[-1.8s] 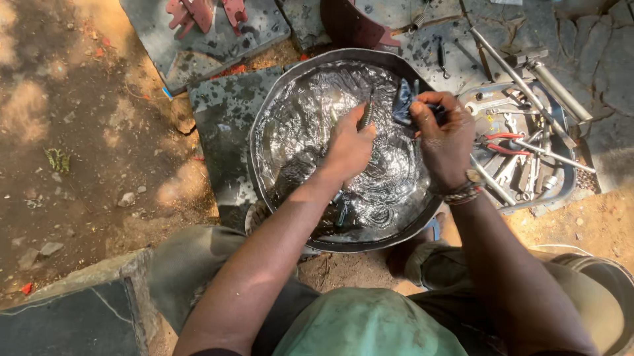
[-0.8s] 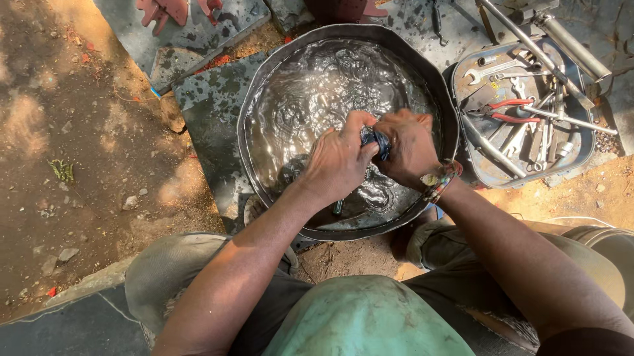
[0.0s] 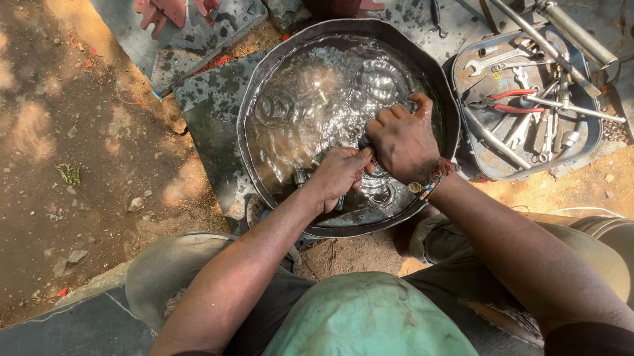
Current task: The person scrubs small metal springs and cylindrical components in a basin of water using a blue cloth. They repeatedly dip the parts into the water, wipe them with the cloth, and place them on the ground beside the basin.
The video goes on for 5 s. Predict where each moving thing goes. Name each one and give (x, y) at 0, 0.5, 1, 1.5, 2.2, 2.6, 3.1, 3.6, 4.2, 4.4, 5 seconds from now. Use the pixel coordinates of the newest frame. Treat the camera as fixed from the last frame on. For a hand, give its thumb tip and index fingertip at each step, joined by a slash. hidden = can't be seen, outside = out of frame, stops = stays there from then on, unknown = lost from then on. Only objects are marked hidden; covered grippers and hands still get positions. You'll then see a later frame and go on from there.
dark coil spring with hooked ends: hidden hidden (395, 106) (401, 101) (385, 105) (343, 72) (375, 140) (381, 144) (328, 178) (334, 173) (269, 123)
small blue cloth: (368, 145) (374, 148) (388, 106) (392, 102) (394, 105) (436, 95) (397, 133) (389, 140) (365, 169) (388, 161) (393, 163)
left hand: (373, 151)/(371, 170) (372, 162)/(359, 166) (375, 143)/(363, 128) (382, 148)/(371, 138) (371, 123)/(377, 122) (330, 97)/(347, 97) (352, 142)/(345, 149) (379, 152)/(376, 169) (303, 200)/(292, 196) (290, 195)/(286, 196) (269, 135)/(271, 136)
right hand: (379, 136)/(381, 135) (368, 163)/(383, 160) (366, 105)/(364, 116) (378, 99)/(373, 118) (396, 92)/(391, 124) (412, 103)/(418, 89) (381, 147)/(397, 139) (393, 146)/(397, 141) (347, 178)/(360, 171) (361, 181)/(368, 172) (372, 167)/(383, 168)

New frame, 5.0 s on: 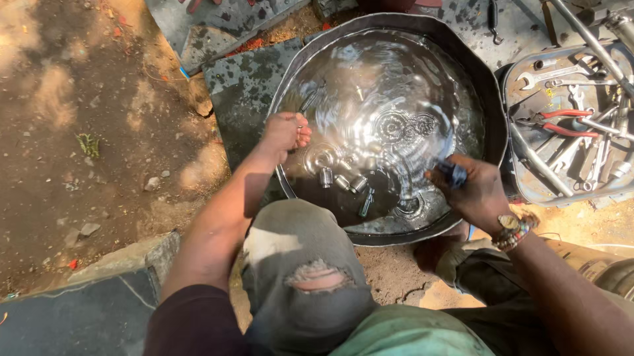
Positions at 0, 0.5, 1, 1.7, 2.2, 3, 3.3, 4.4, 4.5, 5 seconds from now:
dark coil spring with hooked ends: (305, 105) (318, 114) (235, 88) (224, 117) (217, 134) (216, 104) (219, 121) (246, 170) (224, 166) (245, 172)
small blue cloth: (453, 174) (428, 184) (410, 191) (402, 183) (396, 205) (396, 201) (401, 199) (398, 122) (386, 132) (399, 133)
left hand: (303, 119)/(305, 120) (316, 131)/(319, 135) (238, 117)/(243, 114) (218, 143)/(223, 152) (214, 132)/(220, 133) (225, 140)/(224, 138) (229, 147)/(229, 151) (242, 183)/(240, 190) (239, 171)/(238, 178) (245, 187)/(244, 189)
right hand: (427, 175)/(438, 178) (407, 187)/(417, 183) (394, 198)/(403, 188) (384, 195)/(398, 186) (380, 206)/(390, 198) (385, 212)/(390, 203) (393, 207)/(394, 198) (390, 134)/(406, 104) (392, 132)/(389, 110) (416, 137)/(399, 111)

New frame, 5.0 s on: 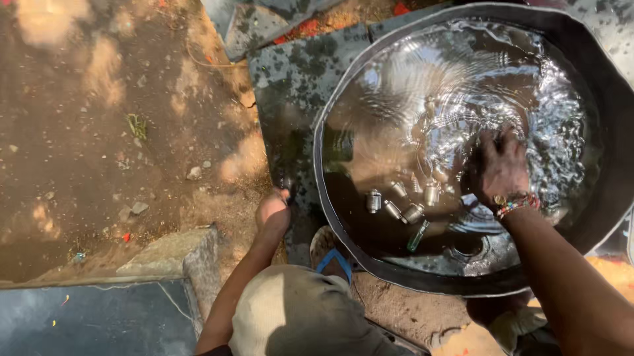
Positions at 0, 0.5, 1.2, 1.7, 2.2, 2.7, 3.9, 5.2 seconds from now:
dark coil spring with hooked ends: (285, 185) (275, 118) (564, 220) (508, 200) (502, 209) (464, 147) (444, 156) (432, 184)
small blue cloth: (475, 163) (506, 213) (548, 245) (540, 212) (541, 205) (512, 168) (562, 229) (457, 241)
left hand: (284, 203)/(283, 204) (283, 154)/(291, 150) (524, 254)/(524, 256) (503, 186)/(513, 202) (492, 223)/(488, 232) (449, 173)/(456, 163) (447, 178)/(456, 150) (443, 180)/(438, 159)
right hand: (498, 172)/(481, 136) (525, 201)/(507, 181) (585, 164)/(550, 209) (507, 187)/(510, 158) (509, 192)/(485, 202) (493, 179)/(513, 166) (578, 212)/(559, 182) (461, 224)/(471, 206)

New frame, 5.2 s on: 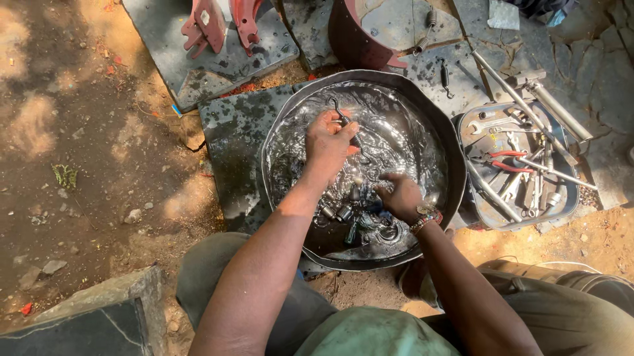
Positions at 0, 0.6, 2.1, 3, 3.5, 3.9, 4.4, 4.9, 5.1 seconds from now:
dark coil spring with hooked ends: (350, 132) (355, 143) (417, 151) (435, 169) (396, 149) (368, 139) (442, 126) (441, 77) (442, 65)
left hand: (355, 126)/(350, 118) (338, 109)/(346, 112) (354, 111)/(352, 106) (385, 140)/(383, 136) (393, 162)/(393, 154) (375, 154)/(372, 151) (396, 167)/(382, 158) (363, 183)/(353, 173) (367, 180)/(357, 171)
right hand: (374, 186)/(377, 177) (371, 172)/(366, 183) (441, 172)/(446, 179) (444, 192)/(450, 208) (402, 181)/(403, 188) (387, 181)/(384, 188) (441, 142)/(436, 145) (441, 90)/(439, 93) (452, 85)/(444, 85)

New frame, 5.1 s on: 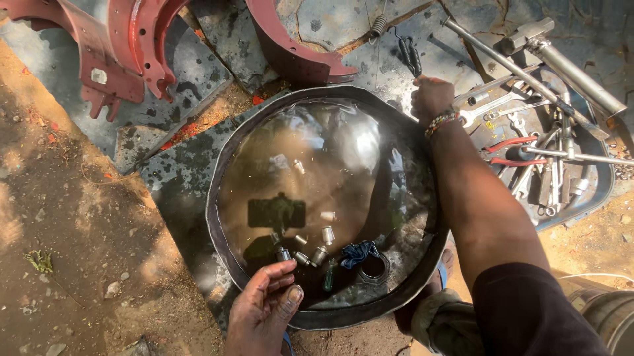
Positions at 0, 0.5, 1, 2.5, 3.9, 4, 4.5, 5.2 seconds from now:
dark coil spring with hooked ends: (405, 53) (373, 83) (373, 83) hidden hidden hidden hidden hidden
steel coil spring: hidden hidden hidden hidden hidden hidden (310, 184) (291, 199)
left hand: (298, 288)/(293, 265) (263, 286)/(259, 264) (237, 262)/(236, 252) (304, 249)/(296, 222) (303, 199)/(307, 181) (305, 202)/(309, 184) (308, 175)/(306, 167) (317, 199)/(313, 187)
right hand: (425, 75)/(414, 78) (353, 210)/(349, 212) (357, 265)/(357, 264) (385, 284)/(383, 247) (390, 290)/(390, 252) (392, 289)/(391, 253) (392, 290)/(388, 254) (393, 306)/(390, 270)

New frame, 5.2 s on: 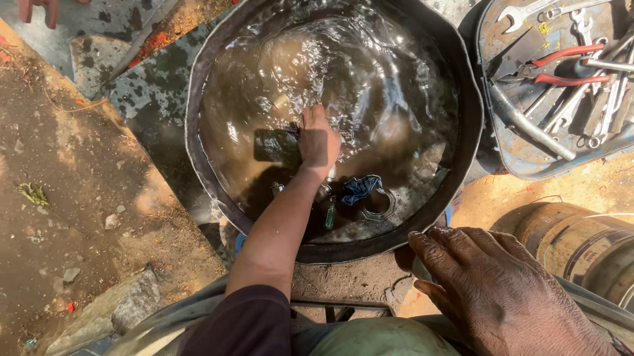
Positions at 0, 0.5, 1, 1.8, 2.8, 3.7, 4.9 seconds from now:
steel coil spring: (296, 130) hidden hidden hidden (321, 166) (417, 165) (399, 190)
left hand: (328, 129)/(323, 114) (290, 74)/(274, 53) (363, 105)/(359, 62) (314, 93)/(306, 95) (304, 181)/(321, 158) (431, 188)/(420, 166) (293, 225)/(302, 211)
right hand: (425, 289)/(423, 240) (421, 301)/(411, 252) (418, 299)/(408, 247) (423, 310)/(412, 258) (411, 308)/(408, 256) (410, 204)/(412, 198) (402, 208)/(406, 207)

